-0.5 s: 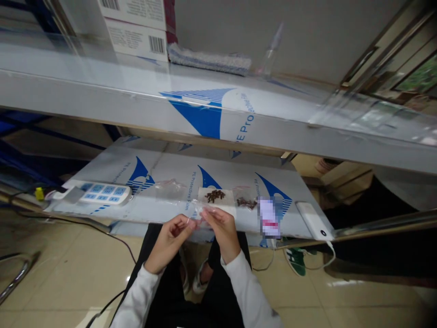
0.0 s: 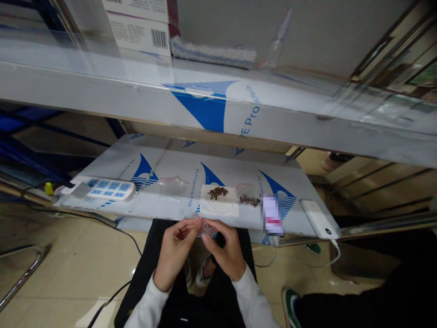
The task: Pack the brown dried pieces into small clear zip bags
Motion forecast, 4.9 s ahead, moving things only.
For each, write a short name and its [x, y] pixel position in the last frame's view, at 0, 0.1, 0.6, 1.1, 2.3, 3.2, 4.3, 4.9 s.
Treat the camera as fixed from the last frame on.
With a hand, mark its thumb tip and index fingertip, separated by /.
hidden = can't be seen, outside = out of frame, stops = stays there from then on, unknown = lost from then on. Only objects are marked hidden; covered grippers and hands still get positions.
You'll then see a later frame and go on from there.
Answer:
small clear zip bag: [204, 229] [202, 229] [204, 242] [189, 241] [204, 228] [201, 239] [188, 232] [182, 231]
pinch of brown dried pieces: hidden hidden hidden [228, 194] [204, 226] hidden hidden hidden
left hand: [202, 226]/[203, 224] [202, 229]/[203, 228] [212, 250]/[209, 230] [205, 238]/[198, 235] [212, 230]/[209, 220] [208, 239]/[209, 227] [196, 229]/[192, 223] [190, 227]/[186, 221]
right hand: [203, 233]/[200, 222] [206, 229]/[202, 222] [210, 238]/[203, 231] [227, 196]/[225, 192] [207, 224]/[200, 225] [202, 237]/[195, 238] [214, 199]/[214, 198] [211, 207]/[209, 208]

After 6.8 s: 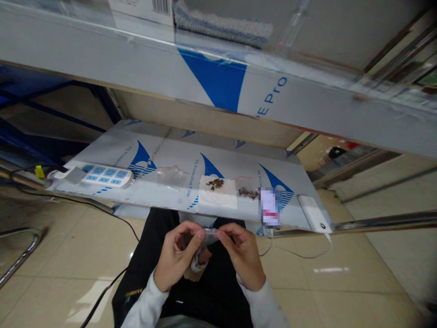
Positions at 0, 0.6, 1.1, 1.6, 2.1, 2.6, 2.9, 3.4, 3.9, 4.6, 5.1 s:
small clear zip bag: [208, 238] [208, 240] [210, 241] [206, 243] [209, 244] [215, 250] [215, 244] [242, 202] [245, 187] stops
small clear zip bag: hidden hidden hidden hidden hidden hidden hidden hidden [166, 175] [167, 177] [190, 187]
left hand: [202, 233]/[203, 232] [207, 238]/[208, 235] [208, 236]/[207, 237] [207, 241]/[207, 241] [207, 240]/[206, 244] [218, 245]/[217, 248] [216, 239]/[214, 244] [192, 219]/[196, 219] [167, 176]/[160, 175] [159, 170]/[160, 169] [185, 195]/[187, 194]
right hand: [218, 232]/[216, 235] [217, 237]/[215, 238] [220, 237]/[218, 239] [214, 240]/[211, 240] [220, 240]/[218, 242] [228, 242]/[220, 250] [229, 240]/[222, 243] [246, 188]/[248, 185] [230, 193]/[232, 186] [204, 208]/[202, 200] [202, 188]/[197, 182]

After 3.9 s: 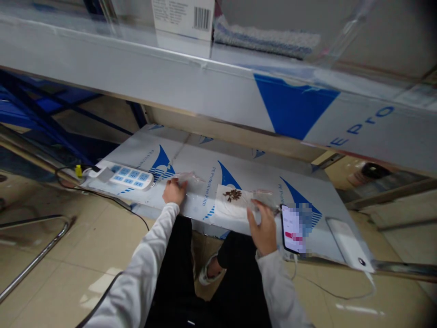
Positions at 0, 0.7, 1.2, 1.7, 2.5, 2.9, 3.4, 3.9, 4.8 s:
small clear zip bag: [184, 181] [186, 184] [213, 201] [224, 277] [207, 255] [209, 262] [213, 245] [220, 241] [208, 242]
pinch of brown dried pieces: hidden hidden hidden hidden hidden [234, 197] [237, 212] hidden hidden
left hand: [185, 182]/[179, 181] [179, 177]/[179, 175] [206, 209]/[207, 207] [231, 263]/[231, 268] [226, 259]/[220, 248] [225, 272]/[215, 254] [226, 250]/[221, 236] [229, 248]/[229, 235] [220, 242]/[214, 232]
right hand: [251, 210]/[253, 201] [223, 222]/[221, 213] [228, 205]/[223, 198] [240, 266]/[235, 271] [237, 213]/[234, 211] [236, 200]/[233, 197] [236, 213]/[234, 209] [224, 251]/[219, 236] [232, 199]/[230, 199]

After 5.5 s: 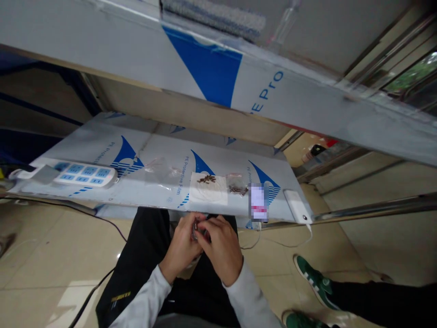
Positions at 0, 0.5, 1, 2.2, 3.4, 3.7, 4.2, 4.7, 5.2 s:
small clear zip bag: [196, 231] [187, 230] [186, 227] [190, 222] [199, 208] [196, 210] [200, 213] [208, 193] [208, 190]
left hand: [199, 231]/[204, 220] [198, 229]/[191, 218] [197, 228]/[191, 217] [198, 231]/[193, 209] [197, 199]/[196, 202] [192, 199]/[192, 200] [200, 205]/[199, 207] [212, 184]/[212, 185] [209, 175]/[210, 178]
right hand: [197, 232]/[195, 231] [210, 183]/[208, 182] [215, 179]/[214, 180] [204, 220]/[203, 223] [207, 199]/[203, 197] [204, 201]/[201, 200] [204, 206]/[202, 206] [213, 184]/[212, 187] [213, 176]/[211, 179]

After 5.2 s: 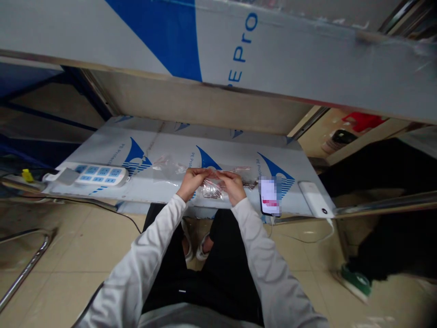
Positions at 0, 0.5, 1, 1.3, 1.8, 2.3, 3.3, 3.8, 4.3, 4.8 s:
small clear zip bag: [212, 186] [214, 188] [215, 185] [211, 190] [210, 194] [207, 194] [206, 192] [205, 185] [206, 190] [207, 194]
left hand: [212, 170]/[214, 174] [216, 171]/[218, 174] [213, 170]/[212, 172] [213, 178]/[213, 182] [211, 187]/[210, 190] [206, 187]/[207, 187] [203, 193]/[202, 197] [188, 177]/[191, 178] [202, 190]/[203, 193] [203, 190]/[201, 191]
right hand: [216, 171]/[216, 174] [222, 175]/[219, 176] [222, 178]/[220, 174] [215, 188]/[210, 179] [210, 187]/[209, 190] [211, 191]/[207, 189] [210, 193]/[206, 190] [211, 185]/[201, 184] [210, 191]/[207, 187] [205, 196]/[204, 193]

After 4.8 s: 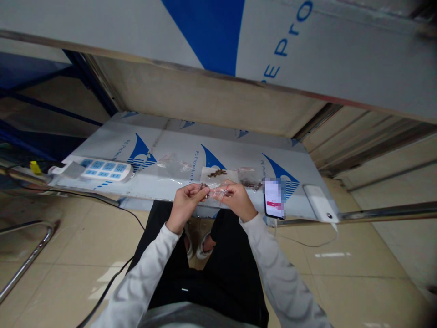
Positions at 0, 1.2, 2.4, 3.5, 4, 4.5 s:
small clear zip bag: [214, 193] [199, 184] [214, 198] [226, 210] [248, 178] [247, 178]
small clear zip bag: hidden hidden hidden hidden [183, 169] [188, 183]
left hand: [211, 189]/[208, 190] [195, 187]/[195, 188] [209, 192]/[208, 193] [227, 202]/[229, 205] [188, 177]/[184, 174] [184, 181]/[182, 176]
right hand: [212, 195]/[211, 192] [225, 179]/[227, 181] [220, 190]/[218, 192] [232, 201]/[232, 204] [254, 168]/[256, 166] [197, 167]/[199, 169]

